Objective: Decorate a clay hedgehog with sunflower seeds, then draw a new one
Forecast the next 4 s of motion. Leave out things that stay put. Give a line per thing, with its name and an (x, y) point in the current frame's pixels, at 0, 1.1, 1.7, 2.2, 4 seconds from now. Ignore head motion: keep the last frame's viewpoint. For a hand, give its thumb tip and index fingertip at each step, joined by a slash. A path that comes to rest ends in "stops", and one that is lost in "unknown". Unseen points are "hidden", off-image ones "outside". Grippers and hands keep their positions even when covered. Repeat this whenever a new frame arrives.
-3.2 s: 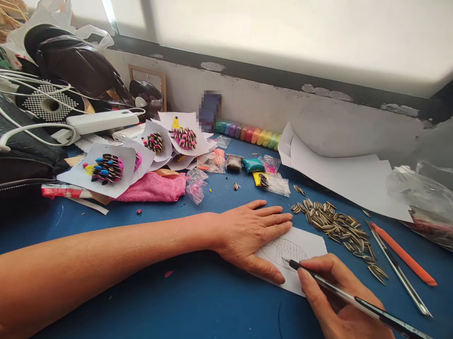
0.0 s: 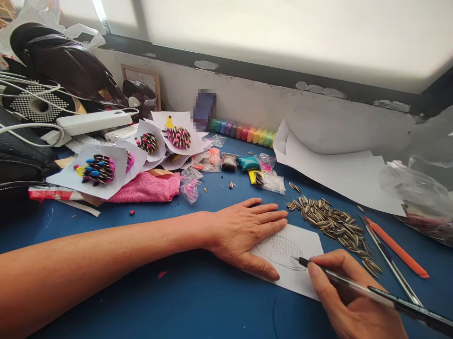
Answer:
black and clear gel pen: hidden (371, 294) (384, 294) (379, 294) (359, 306)

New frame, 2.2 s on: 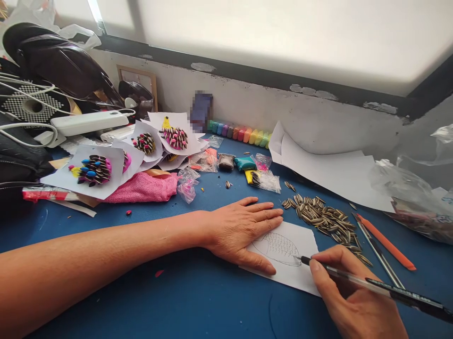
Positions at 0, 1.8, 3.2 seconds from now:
black and clear gel pen: (368, 284) (349, 296) hidden
right hand: (309, 258)/(313, 273) (297, 264)/(298, 270) unknown

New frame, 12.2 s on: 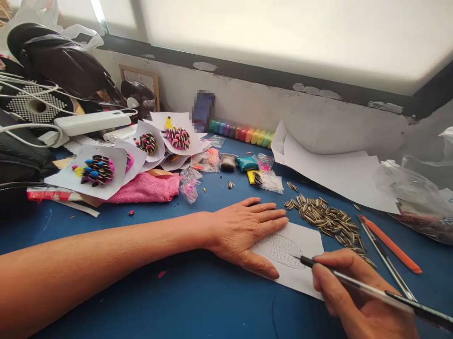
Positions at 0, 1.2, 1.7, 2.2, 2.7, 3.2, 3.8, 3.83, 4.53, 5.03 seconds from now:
black and clear gel pen: (369, 290) (395, 277) (385, 275) (372, 268) (373, 268) (372, 269) (376, 268) (375, 268) (398, 276) (377, 287)
right hand: (317, 262)/(321, 267) (341, 255)/(337, 282) (332, 254)/(331, 282) (318, 254)/(322, 278) (320, 255)/(325, 279) (323, 258)/(329, 284) (321, 258)/(331, 287) (322, 258)/(331, 287) (334, 252)/(331, 275) (321, 255)/(317, 253)

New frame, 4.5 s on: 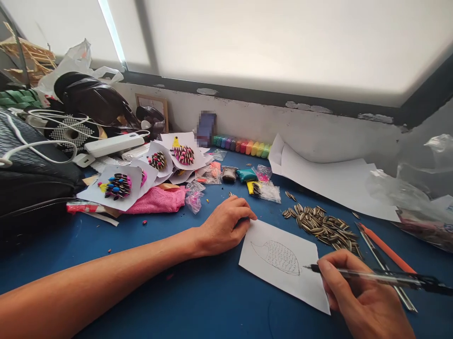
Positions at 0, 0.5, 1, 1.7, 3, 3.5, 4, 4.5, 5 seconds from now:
black and clear gel pen: (375, 277) (358, 288) (340, 274) (312, 256) (324, 260) (337, 285) stops
left hand: (248, 220)/(257, 224) (254, 235)/(253, 229) (258, 244)/(257, 229) (263, 276)/(272, 235) stops
right hand: (320, 256)/(321, 279) (309, 259)/(308, 258) (286, 255)/(291, 276) (272, 245)/(276, 260) (280, 246)/(284, 264) (289, 265)/(293, 282) (286, 263)/(290, 280) (288, 265)/(293, 282) (288, 267)/(293, 286)

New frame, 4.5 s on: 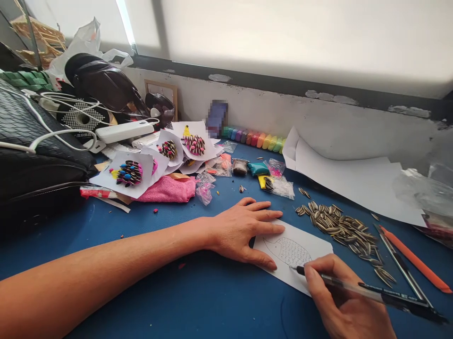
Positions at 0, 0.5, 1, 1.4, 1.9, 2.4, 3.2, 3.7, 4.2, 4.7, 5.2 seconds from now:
black and clear gel pen: (360, 289) (361, 290) (360, 288) (360, 288) (361, 287) (360, 284) (386, 306) (381, 301) stops
right hand: (306, 265)/(311, 283) (305, 267)/(310, 287) (305, 266)/(310, 286) (307, 264)/(311, 286) (307, 266)/(310, 286) (306, 264)/(310, 282) (324, 275)/(326, 293) (317, 274)/(321, 290) (318, 275)/(321, 293) (320, 277)/(324, 298) (320, 275)/(325, 298)

